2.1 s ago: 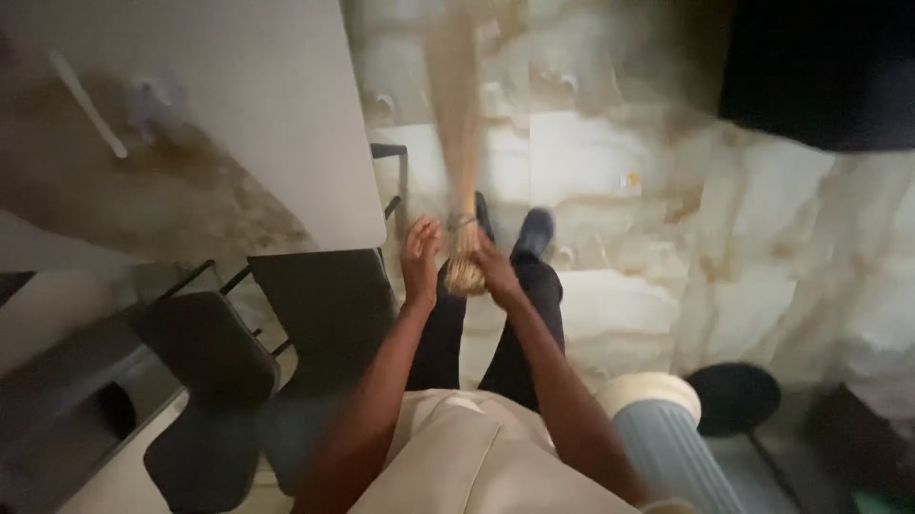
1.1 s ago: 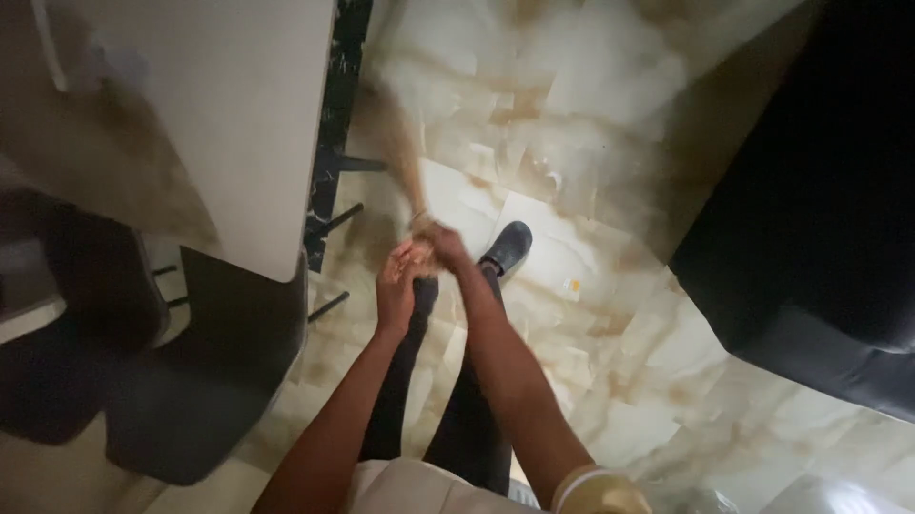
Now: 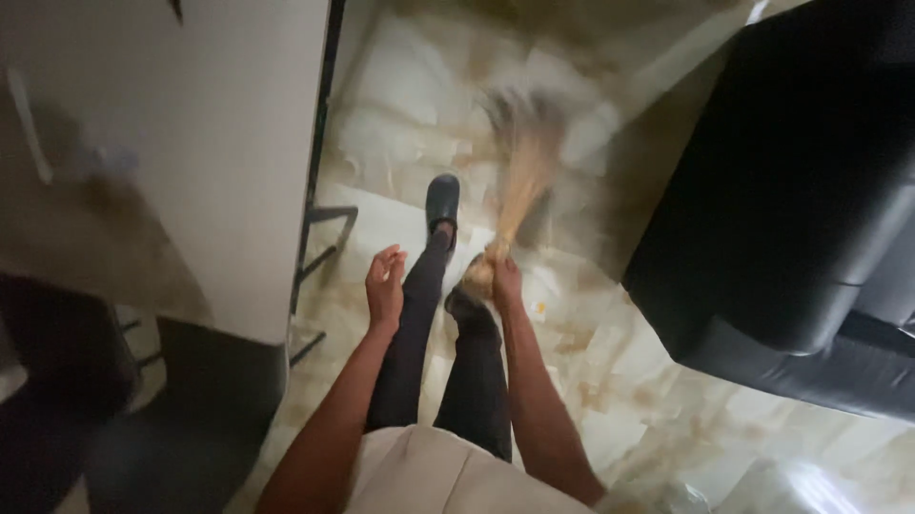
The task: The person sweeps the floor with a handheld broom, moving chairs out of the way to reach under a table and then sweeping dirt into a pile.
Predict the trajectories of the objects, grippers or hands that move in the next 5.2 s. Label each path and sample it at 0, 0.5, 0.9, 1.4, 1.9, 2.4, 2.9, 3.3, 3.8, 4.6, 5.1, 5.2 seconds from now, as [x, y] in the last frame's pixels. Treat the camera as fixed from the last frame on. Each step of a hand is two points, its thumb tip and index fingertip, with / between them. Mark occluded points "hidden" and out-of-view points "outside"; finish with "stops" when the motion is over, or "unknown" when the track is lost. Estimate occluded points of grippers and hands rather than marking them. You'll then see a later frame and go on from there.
straw hand broom: [520, 193] [376, 135] [518, 178] [383, 91] [533, 124] [498, 22] outside outside outside outside [621, 85] [613, 129]
left hand: [402, 257]/[400, 249] [375, 194]/[376, 187] [378, 185]/[381, 179] [376, 127]/[377, 111] [384, 121]/[370, 105] [413, 46]/[402, 33] outside outside outside outside outside outside
right hand: [494, 253]/[488, 249] [393, 196]/[397, 192] [475, 229]/[471, 226] [394, 168]/[388, 154] [466, 181]/[470, 180] [482, 74]/[475, 80] [435, 45]/[455, 31] [495, 24]/[480, 37] outside outside [580, 103]/[561, 105] [555, 125]/[540, 142]

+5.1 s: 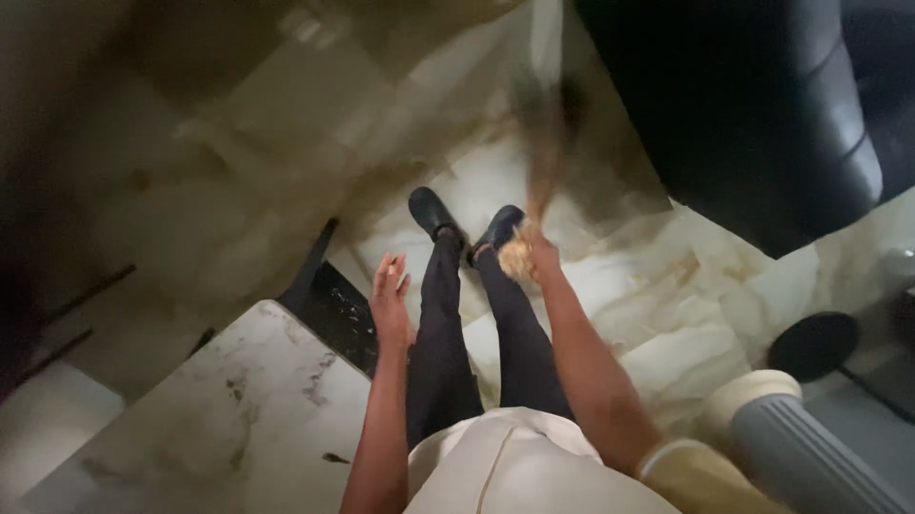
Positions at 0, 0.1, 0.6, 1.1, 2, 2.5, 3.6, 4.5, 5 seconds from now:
straw hand broom: [540, 183] [565, 210] [556, 139] [554, 188] [540, 208] [613, 302] [544, 329] [590, 264] [675, 325]
left hand: [390, 271]/[389, 256] [411, 262]/[410, 246] [519, 239]/[518, 223] [518, 236]/[518, 223] [541, 261]/[539, 245] [561, 308]/[558, 292] [598, 342]/[595, 324] [639, 337]/[639, 321] [687, 304]/[682, 291]
right hand: [530, 224]/[520, 233] [532, 254]/[532, 263] [539, 171]/[530, 171] [503, 269]/[505, 259] [494, 297]/[494, 296] [569, 350]/[567, 348] [526, 408]/[536, 392] [551, 326]/[550, 321] [631, 353]/[625, 356]

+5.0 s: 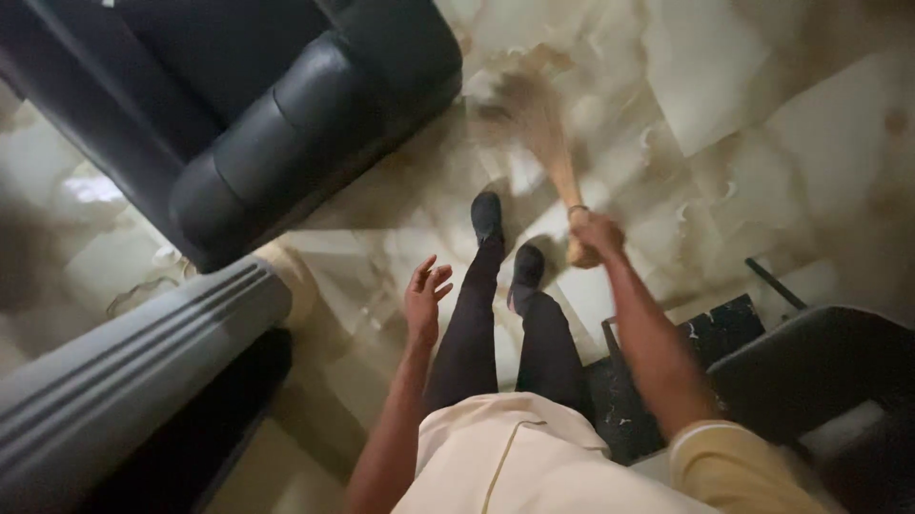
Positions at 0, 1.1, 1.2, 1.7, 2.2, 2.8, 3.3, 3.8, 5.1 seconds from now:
straw hand broom: [555, 160] [565, 245] [551, 272] [454, 106] [511, 205] [536, 165] [489, 100] [590, 232] [529, 77]
left hand: [434, 272]/[435, 257] [451, 205]/[461, 194] [449, 201]/[459, 191] [385, 120]/[393, 107] [429, 108]/[440, 108] [442, 88]/[452, 89] [452, 94]/[461, 96] [525, 128]/[531, 127] [536, 61]/[539, 68]
right hand: [571, 227]/[584, 223] [505, 311]/[518, 303] [500, 301]/[499, 296] [444, 148]/[438, 149] [468, 203]/[462, 204] [466, 219]/[477, 218] [467, 149]/[466, 150] [543, 233]/[538, 235] [507, 125]/[505, 132]

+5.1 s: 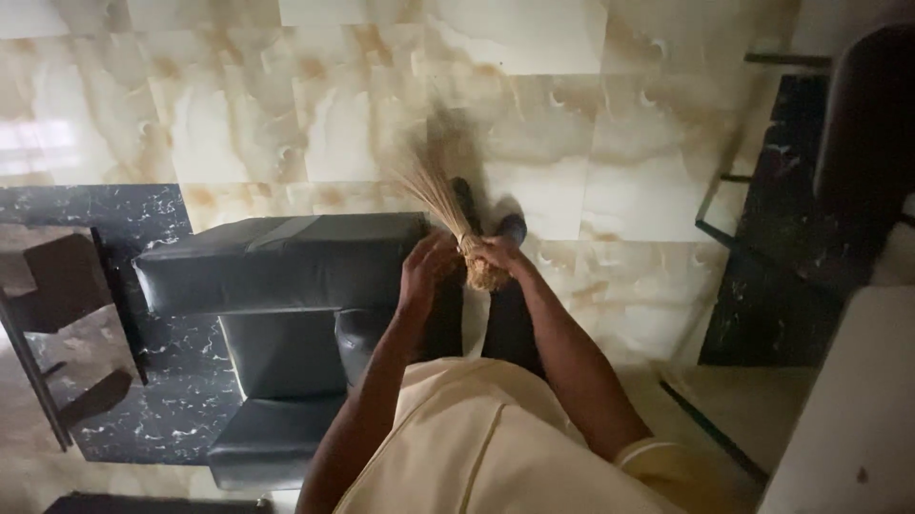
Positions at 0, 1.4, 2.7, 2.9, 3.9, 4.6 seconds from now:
straw hand broom: [446, 211] [609, 160] [504, 107] [605, 50] [704, 9] outside
left hand: [438, 248]/[444, 236] [457, 191]/[465, 182] [554, 130]/[550, 127] [568, 113]/[567, 111] [555, 32]/[557, 36] outside
right hand: [468, 253]/[472, 248] [568, 201]/[567, 207] [560, 173]/[562, 149] [633, 160]/[634, 146] [668, 95]/[666, 93] [665, 55]/[662, 57]

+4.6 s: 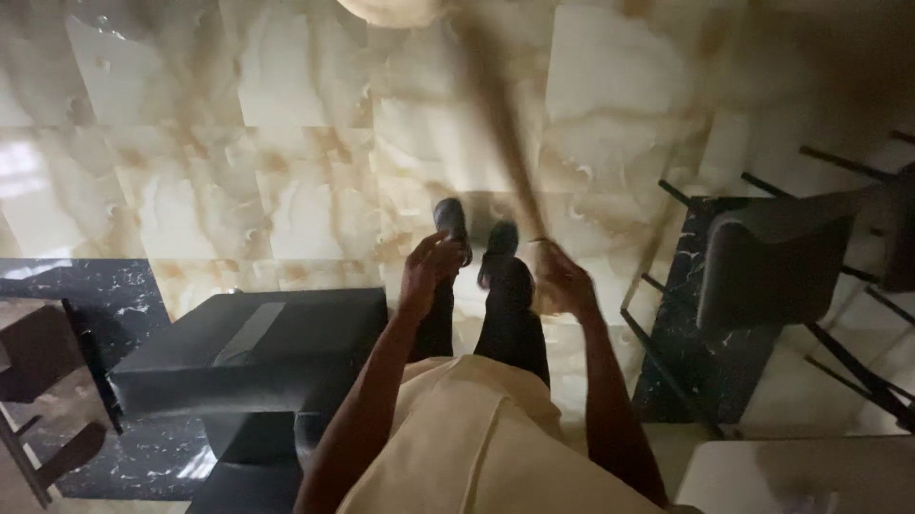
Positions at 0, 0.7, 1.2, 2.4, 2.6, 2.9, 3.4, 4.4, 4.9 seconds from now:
straw hand broom: [512, 160] [452, 166] [636, 32] [418, 152] [488, 98] [428, 125] [395, 119] [403, 4] outside
left hand: [441, 245]/[449, 233] [509, 196]/[513, 184] [561, 171]/[561, 162] [464, 194]/[459, 176] [442, 182]/[440, 164] [405, 196]/[405, 179] [326, 215]/[330, 199] outside outside
right hand: [550, 260]/[552, 252] [522, 203]/[518, 192] [630, 76]/[628, 77] [481, 177]/[469, 167] [526, 174]/[523, 156] [447, 176]/[449, 170] [423, 193]/[427, 176] outside outside

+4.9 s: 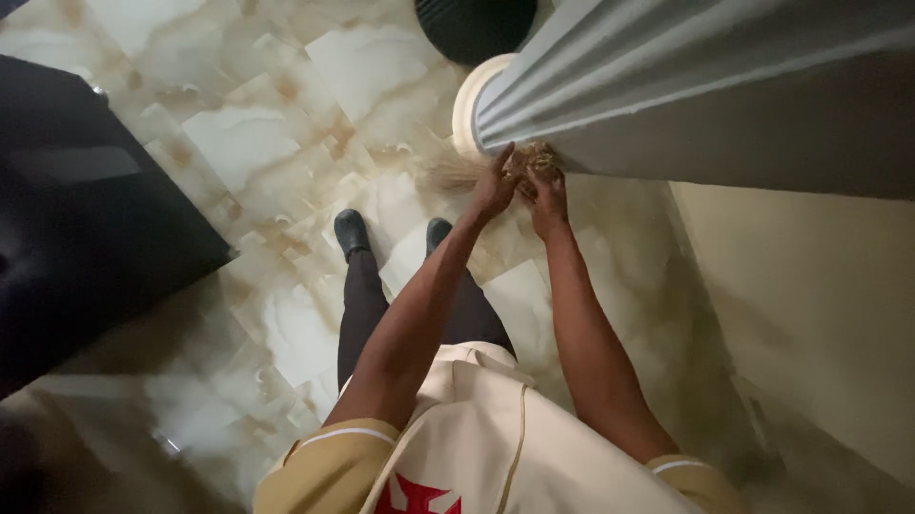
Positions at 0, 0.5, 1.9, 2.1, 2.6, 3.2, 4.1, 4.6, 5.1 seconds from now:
left hand: [521, 170]/[513, 139] [477, 216]/[474, 190] [445, 230]/[440, 200] [399, 258]/[394, 228] [282, 443]/[276, 420] outside outside outside outside
right hand: [533, 169]/[540, 159] [525, 173]/[550, 165] [486, 205]/[481, 205] [422, 237]/[414, 232] [295, 361]/[294, 355] [305, 499]/[312, 491] outside outside/[535, 501] [499, 506]/[491, 490]

